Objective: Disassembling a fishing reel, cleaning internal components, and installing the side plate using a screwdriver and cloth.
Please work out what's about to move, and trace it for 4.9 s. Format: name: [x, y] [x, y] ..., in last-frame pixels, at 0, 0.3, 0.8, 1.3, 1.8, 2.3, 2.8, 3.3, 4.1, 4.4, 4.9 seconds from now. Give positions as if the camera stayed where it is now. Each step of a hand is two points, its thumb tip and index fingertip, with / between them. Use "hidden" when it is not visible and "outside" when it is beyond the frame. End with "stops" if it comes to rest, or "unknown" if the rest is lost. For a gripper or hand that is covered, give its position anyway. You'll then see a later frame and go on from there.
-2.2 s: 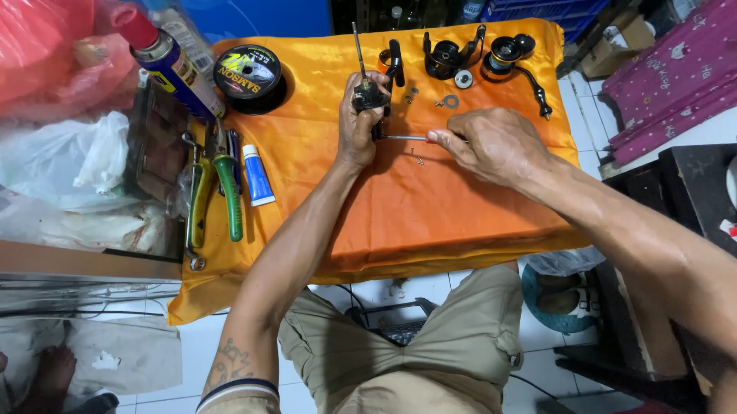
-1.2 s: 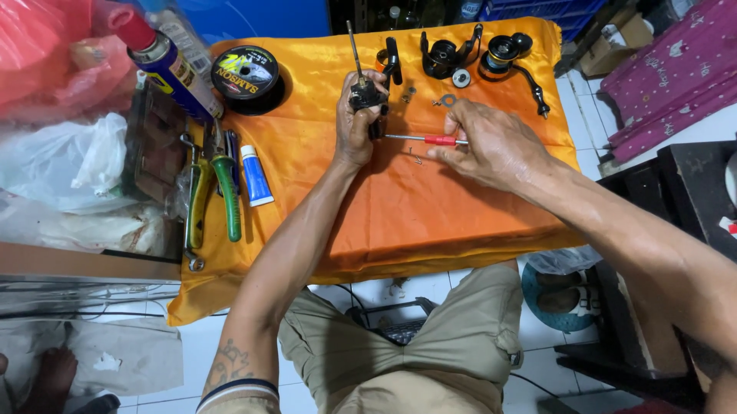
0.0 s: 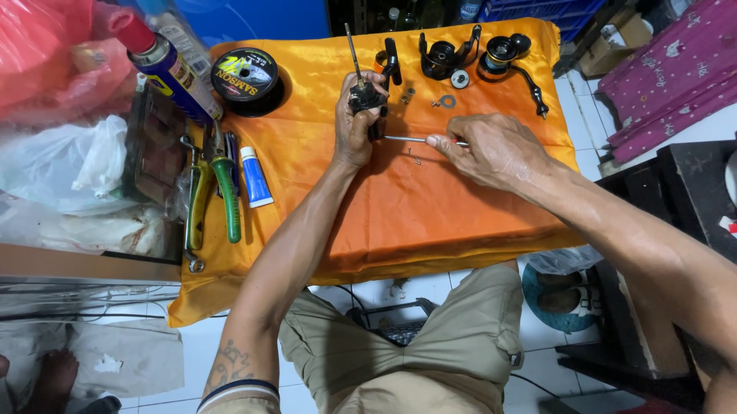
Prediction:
black fishing reel body with shaft: [366, 101] [369, 102] [366, 101] [366, 101] [367, 101] [369, 100] [367, 100] [374, 104] [376, 104] [367, 100] [345, 96]
red-handled screwdriver: [427, 140] [430, 141] [431, 141] [431, 142] [430, 140] [429, 147] [395, 134] [401, 132] [409, 125] [425, 134] [417, 165]
black reel side plate: hidden hidden hidden hidden hidden hidden hidden hidden [389, 124] [409, 131] [409, 154]
round metal drive gear: hidden hidden hidden hidden hidden hidden hidden hidden hidden [370, 104] [347, 98]
left hand: [374, 109]/[386, 96] [376, 108]/[387, 98] [375, 108]/[386, 95] [375, 107]/[385, 97] [374, 107]/[385, 98] [376, 107]/[387, 97] [372, 106]/[387, 96] [387, 109]/[392, 99] [371, 103]/[391, 84] [354, 94]/[380, 89] [305, 74]/[357, 84]
right hand: [433, 140]/[470, 152] [430, 144]/[458, 152] [436, 144]/[462, 145] [433, 157]/[451, 129] [436, 142]/[459, 147] [433, 155]/[436, 143] [392, 142]/[388, 146] [402, 145]/[415, 156] [404, 136]/[414, 150] [424, 149]/[435, 164] [429, 174]/[439, 177]

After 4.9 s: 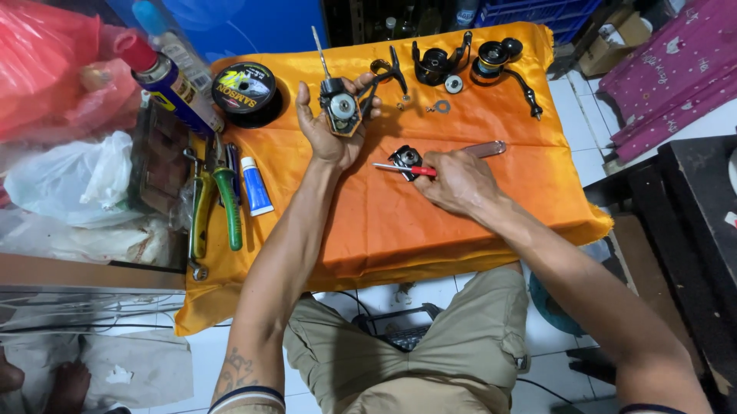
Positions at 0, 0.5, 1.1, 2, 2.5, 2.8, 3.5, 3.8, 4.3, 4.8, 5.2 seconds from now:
black fishing reel body with shaft: [341, 106] [346, 107] [358, 105] [371, 109] [360, 107] [373, 110] [383, 103] [383, 105] [385, 97] [382, 103] [382, 106]
red-handled screwdriver: [413, 170] [441, 132] [432, 128] [474, 112] stops
round metal drive gear: [342, 107] [348, 108] [361, 107] [362, 109] [363, 110] [376, 113] [385, 105] [387, 107] hidden hidden hidden
left hand: [301, 86]/[352, 94] [319, 85]/[362, 75] [331, 90]/[374, 66] [350, 98]/[378, 74] [338, 93]/[371, 72] [353, 95]/[382, 79] [360, 79]/[403, 80] [363, 98]/[388, 92] [374, 112]/[383, 83] [398, 110]/[388, 84] [399, 110]/[392, 89]
right hand: [426, 178]/[436, 181] [446, 144]/[452, 136] [434, 138]/[441, 130] [367, 115]/[368, 77] [413, 75]/[416, 51] [378, 114]/[386, 69] [385, 106]/[388, 74] [385, 108]/[389, 76] [385, 108]/[392, 74] [392, 111]/[394, 84] [409, 102]/[400, 86]

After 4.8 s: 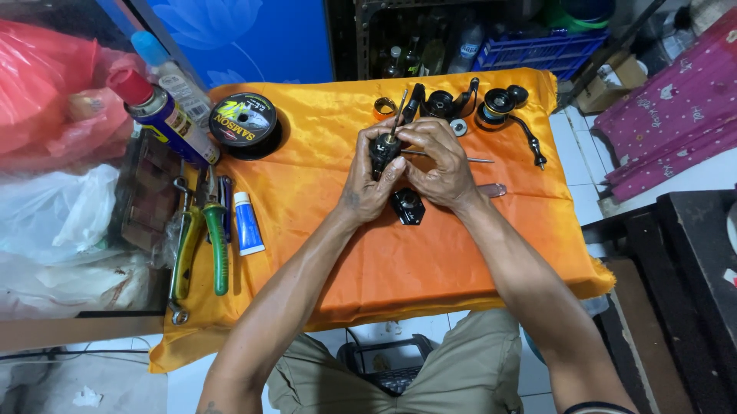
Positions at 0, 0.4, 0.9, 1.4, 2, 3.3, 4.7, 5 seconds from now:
black fishing reel body with shaft: [385, 151] [385, 155] [392, 165] [395, 169] [386, 159] [388, 150] [318, 131] [331, 135]
round metal drive gear: hidden hidden hidden [398, 175] [391, 162] [395, 157] [375, 166] [392, 165]
left hand: [401, 159]/[392, 131] [402, 161]/[396, 138] [416, 171]/[410, 148] [367, 140]/[415, 155] [364, 135]/[400, 135] [372, 136]/[396, 130] [288, 118]/[320, 107] [300, 118]/[336, 111]
right hand: [395, 160]/[398, 133] [413, 153]/[405, 136] [404, 157]/[408, 152] [406, 144]/[407, 144] [399, 148]/[411, 124] [388, 162]/[399, 145] [383, 177]/[377, 159] [390, 180]/[387, 157]

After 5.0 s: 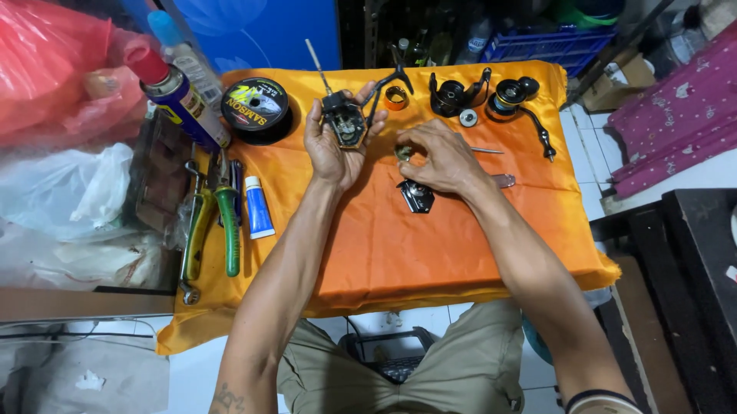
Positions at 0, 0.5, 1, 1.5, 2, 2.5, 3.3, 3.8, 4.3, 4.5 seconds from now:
black fishing reel body with shaft: [344, 120] [362, 126] [380, 130] [395, 145] [407, 146] [406, 143] [408, 142] [408, 141] [410, 144] [415, 145]
left hand: [314, 101]/[349, 96] [336, 106]/[375, 103] [361, 109]/[393, 109] [387, 143]/[405, 138] [400, 142]/[416, 134] [405, 144]/[418, 131] [402, 148]/[412, 122] [404, 144]/[417, 119] [399, 151]/[415, 114] [403, 157]/[419, 110]
right hand: [401, 167]/[398, 145] [418, 131]/[426, 127] [447, 122]/[459, 104] [415, 146]/[415, 134] [420, 136]/[421, 135] [425, 131]/[420, 132] [426, 120]/[426, 128] [426, 118]/[424, 125] [427, 117]/[428, 126] [431, 114]/[433, 125]

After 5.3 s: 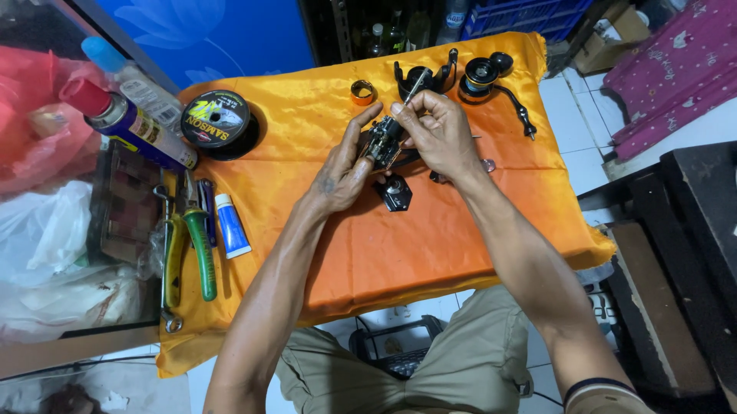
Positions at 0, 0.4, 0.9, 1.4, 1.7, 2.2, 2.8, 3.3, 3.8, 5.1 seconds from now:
black fishing reel body with shaft: [382, 141] [376, 139] [376, 140] [375, 139] [374, 139] [372, 139] [370, 142] [370, 144] [367, 151] [353, 161]
left hand: [369, 155]/[378, 108] [359, 151]/[377, 107] [357, 154]/[376, 110] [360, 154]/[381, 113] [368, 149]/[381, 114] [370, 142]/[378, 114] [371, 149]/[381, 127] [372, 152]/[377, 129] [341, 149]/[366, 112] [348, 125]/[353, 118]
right hand: [394, 109]/[400, 120] [393, 113]/[392, 119] [392, 118]/[392, 123] [391, 117]/[390, 117] [390, 114]/[387, 117] [387, 120]/[386, 124] [386, 124]/[384, 128] [387, 123]/[387, 129] [386, 137]/[379, 133] [368, 159]/[359, 151]

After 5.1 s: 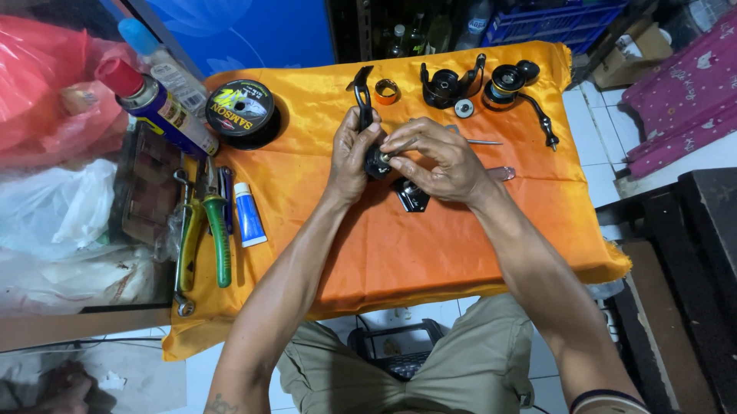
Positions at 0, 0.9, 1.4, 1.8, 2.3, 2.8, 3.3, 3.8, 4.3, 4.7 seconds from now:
left hand: [373, 123]/[378, 117] [374, 129]/[371, 117] [380, 130]/[377, 120] [381, 131]/[380, 119] [379, 131]/[384, 122] [378, 126]/[402, 150] [385, 136]/[420, 167] [376, 140]/[405, 176] [379, 147]/[406, 173] [380, 151]/[405, 168]
right hand: [393, 158]/[385, 150] [394, 147]/[397, 147] [400, 139]/[396, 137] [405, 129]/[399, 131] [398, 129]/[401, 135] [390, 138]/[397, 145] [404, 126]/[406, 131] [384, 134]/[393, 135] [403, 125]/[403, 131] [409, 124]/[406, 132]

